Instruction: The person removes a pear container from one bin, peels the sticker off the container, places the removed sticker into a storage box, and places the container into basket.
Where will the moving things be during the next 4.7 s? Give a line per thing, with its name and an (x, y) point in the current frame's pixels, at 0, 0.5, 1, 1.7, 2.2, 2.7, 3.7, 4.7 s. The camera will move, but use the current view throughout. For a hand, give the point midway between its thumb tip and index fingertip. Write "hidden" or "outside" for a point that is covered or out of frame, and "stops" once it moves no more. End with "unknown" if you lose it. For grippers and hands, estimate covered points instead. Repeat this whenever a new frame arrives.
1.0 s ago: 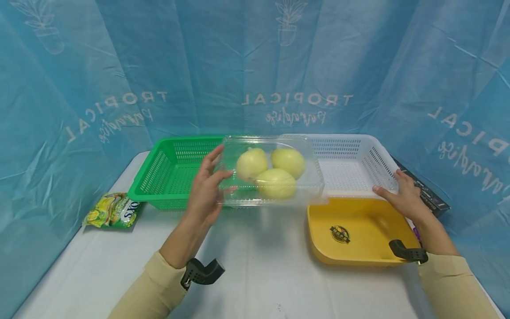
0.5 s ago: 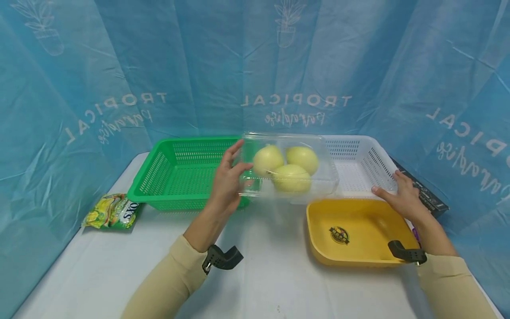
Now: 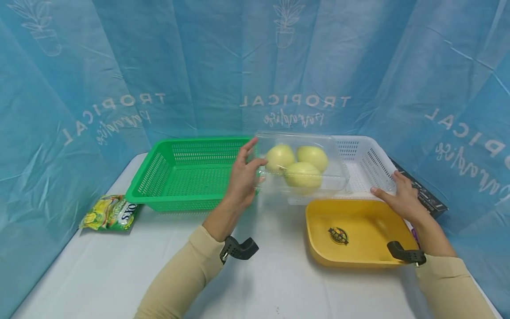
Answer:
clear plastic container of pears: (300, 164) (310, 163) (318, 162) (322, 162) (326, 164) (328, 169) (329, 172) (331, 173)
left hand: (257, 149) (268, 146) (278, 143) (287, 143) (294, 145) (298, 149) (299, 154) (296, 162)

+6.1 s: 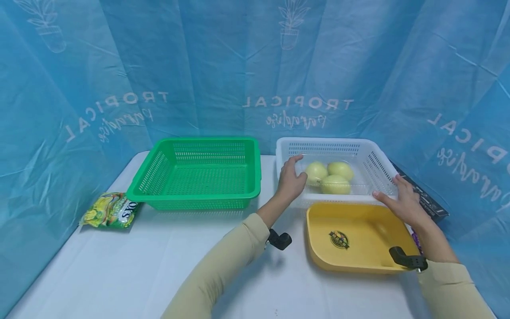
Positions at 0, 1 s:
left hand: (296, 164) (291, 176)

